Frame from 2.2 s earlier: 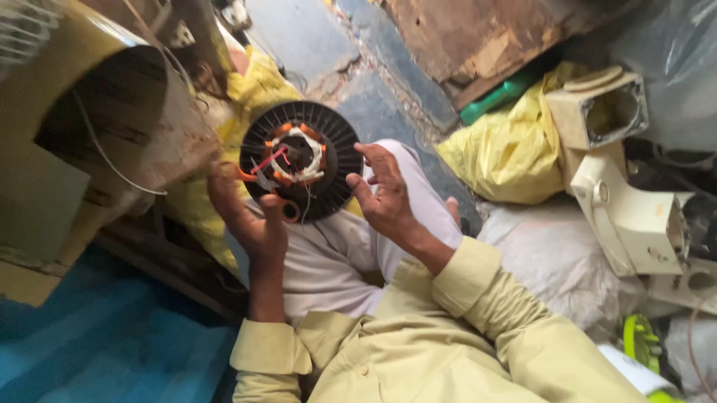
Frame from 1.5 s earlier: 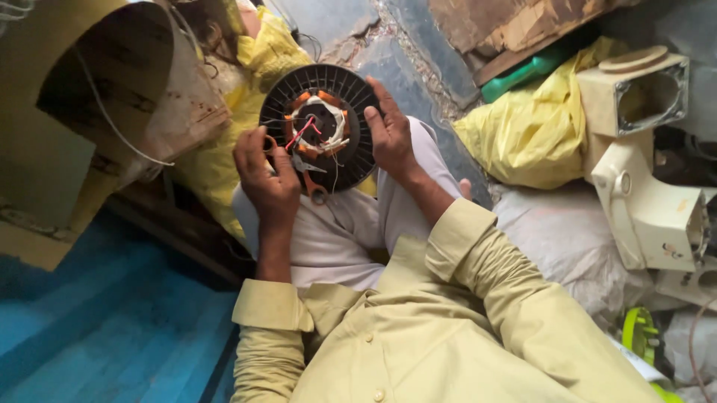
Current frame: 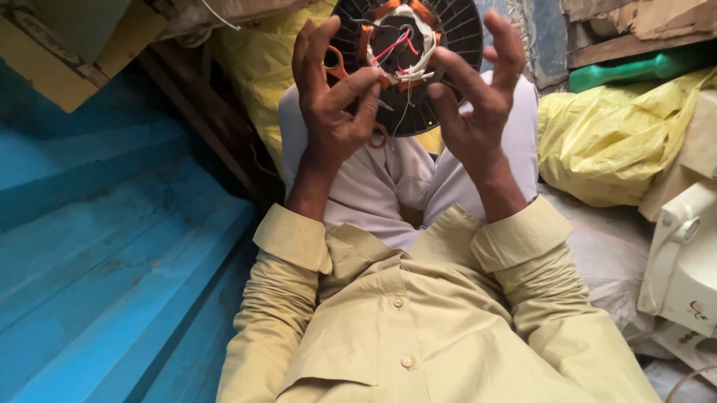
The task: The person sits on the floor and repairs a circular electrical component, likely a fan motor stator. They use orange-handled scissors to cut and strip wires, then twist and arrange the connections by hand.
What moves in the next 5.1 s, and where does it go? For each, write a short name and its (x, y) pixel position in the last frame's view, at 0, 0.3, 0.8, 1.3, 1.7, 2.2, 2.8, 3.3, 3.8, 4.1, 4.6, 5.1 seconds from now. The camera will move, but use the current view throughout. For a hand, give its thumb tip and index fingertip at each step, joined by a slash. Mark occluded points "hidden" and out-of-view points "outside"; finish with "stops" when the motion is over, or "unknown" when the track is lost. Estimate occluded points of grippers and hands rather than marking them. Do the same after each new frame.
fan motor stator on black spool: (403, 50) (405, 56) (408, 60) (407, 57) (407, 59) (417, 46) (384, 43) (396, 46) (409, 42) (401, 36) (399, 33) (412, 19)
orange-handled scissors: (356, 94) (357, 86) (380, 107) (378, 96) (376, 85) (373, 71) (348, 83) (357, 86) (371, 85) (367, 85) (367, 107) (399, 100)
left hand: (376, 85)/(377, 75) (406, 90)/(402, 84) (378, 83)/(384, 66) (404, 89)/(407, 75) (416, 88)/(415, 83) (402, 77)/(395, 52) (318, 52)/(296, 26) (329, 46)/(302, 10) (395, 89)/(363, 48) (351, 74)/(326, 22) (364, 57)/(331, 4) (400, 39)/outside
right hand: (429, 89)/(440, 61) (422, 86)/(419, 68) (422, 85)/(422, 76) (436, 87)/(450, 58) (432, 79)/(435, 59) (429, 78)/(432, 64) (412, 73)/(418, 44) (434, 113)/(472, 67) (426, 123)/(476, 66) (403, 124)/(470, 59) (403, 119)/(474, 61) (414, 117)/(461, 53)

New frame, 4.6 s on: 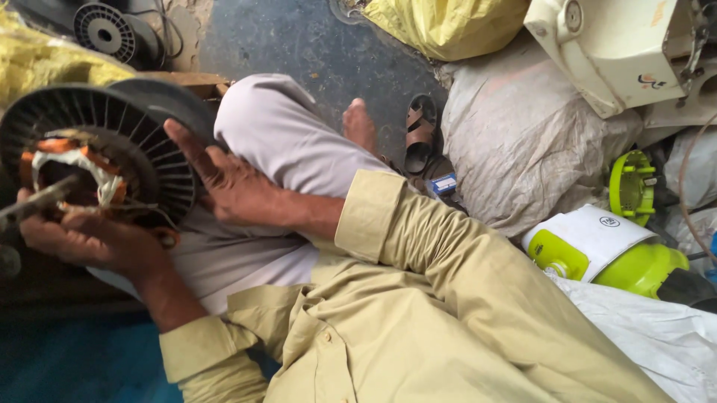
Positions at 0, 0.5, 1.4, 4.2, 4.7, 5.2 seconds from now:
fan motor stator on black spool: (95, 168) (78, 137) (46, 94) hidden hidden hidden
orange-handled scissors: (151, 229) (144, 219) (123, 185) hidden hidden hidden
left hand: (76, 228)/(28, 199) (55, 216)/(6, 185) (68, 173)/(18, 156) unknown
right hand: (203, 196)/(178, 124) (207, 188)/(172, 118) (266, 55)/(261, 41) (291, 67)/(292, 65) (293, 73)/(291, 69) (275, 62)/(273, 56)

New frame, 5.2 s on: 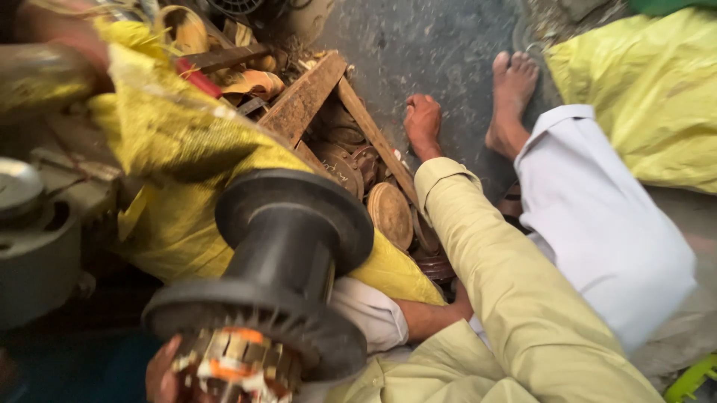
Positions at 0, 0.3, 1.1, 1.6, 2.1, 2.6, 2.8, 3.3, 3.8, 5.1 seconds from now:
small piece of sandpaper: hidden hidden (358, 346) outside outside (383, 373) (373, 373) outside outside outside
right hand: (407, 102)/(407, 94) (416, 93)/(419, 89) (362, 348)/(364, 329) (338, 389)/(327, 368) (360, 387)/(349, 381) (390, 361)/(383, 346) (383, 369)/(376, 354) (376, 393)/(368, 381) outside outside

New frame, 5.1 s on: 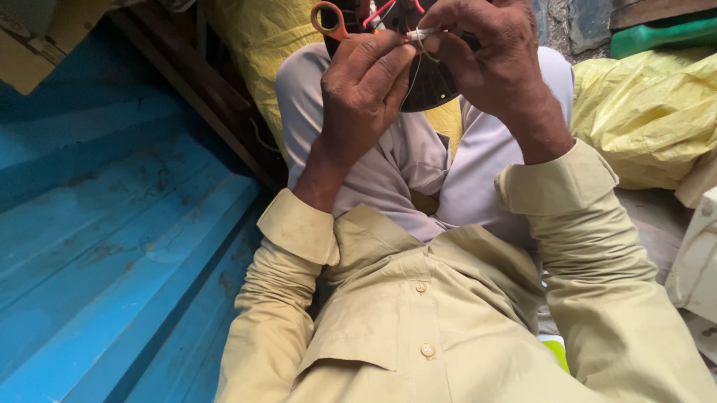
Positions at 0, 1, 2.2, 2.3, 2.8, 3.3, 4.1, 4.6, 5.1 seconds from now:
fan motor stator on black spool: (409, 28) (412, 31) (410, 27) (410, 28) (411, 29) (414, 21) (415, 16) stops
small piece of sandpaper: (408, 41) (410, 38) hidden hidden hidden (410, 99) (415, 95) stops
left hand: (411, 61)/(410, 45) (417, 46)/(390, 40) (408, 70)/(397, 53) (409, 67)/(400, 54) (381, 57)/(375, 58) (402, 96)/(394, 84) (410, 99)/(405, 93) (411, 108)/(406, 95) (411, 119)/(412, 104)
right hand: (438, 39)/(433, 34) (438, 45)/(434, 30) (444, 54)/(453, 53) (445, 53)/(455, 54) (437, 65)/(444, 63) (426, 92)/(420, 88) (430, 104)/(422, 90) stops

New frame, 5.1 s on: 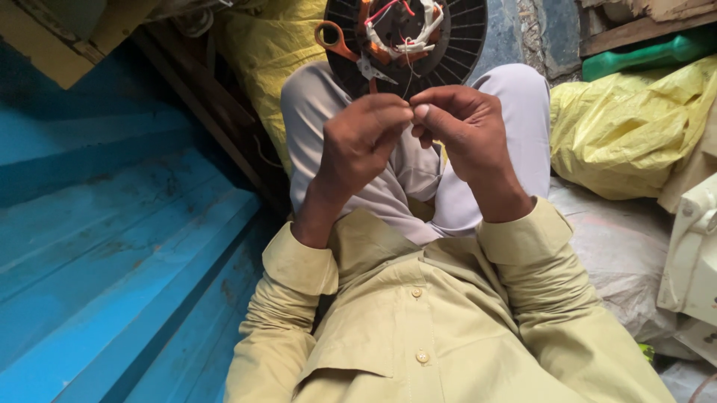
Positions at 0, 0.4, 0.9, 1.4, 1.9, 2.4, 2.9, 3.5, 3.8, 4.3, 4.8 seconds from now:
small piece of sandpaper: (410, 107) (412, 111) (412, 110) (379, 71) (399, 62) (405, 56) (412, 52) (407, 58) (405, 57) hidden hidden
left hand: (405, 124)/(406, 109) (404, 130)/(410, 120) (411, 125)/(412, 115) (372, 88)/(371, 75) (389, 86)/(395, 65) (393, 79)/(406, 60) (401, 69)/(413, 56) (410, 60)/(392, 56) (411, 56)/(400, 35) (407, 61)/(411, 45) (405, 61)/(409, 40)
right hand: (425, 110)/(418, 99) (427, 115)/(419, 106) (425, 113)/(417, 104) (427, 70)/(433, 37) (420, 53)/(413, 43) (423, 49)/(420, 43) (426, 57)/(423, 47) (426, 62)/(418, 51) (427, 62)/(417, 50) (409, 85)/(429, 75) (424, 89)/(430, 87)

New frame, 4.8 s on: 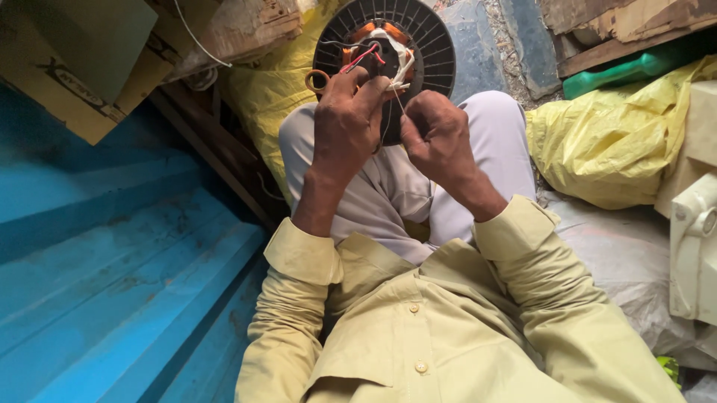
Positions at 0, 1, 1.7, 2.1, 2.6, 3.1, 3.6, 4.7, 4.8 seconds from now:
left hand: (385, 96)/(386, 78) (387, 113)/(379, 117) (378, 99)/(376, 88) (384, 109)/(394, 72) (388, 108)/(389, 78) (393, 106)/(391, 72) (390, 102)/(392, 75) (383, 91)/(377, 72) (386, 93)/(384, 76)
right hand: (405, 118)/(411, 116) (395, 118)/(389, 108) (400, 103)/(401, 100) (399, 108)/(397, 103) (404, 105)/(402, 101) (402, 105)/(403, 103) (402, 107)/(401, 100) (400, 119)/(395, 121) (391, 111)/(389, 112)

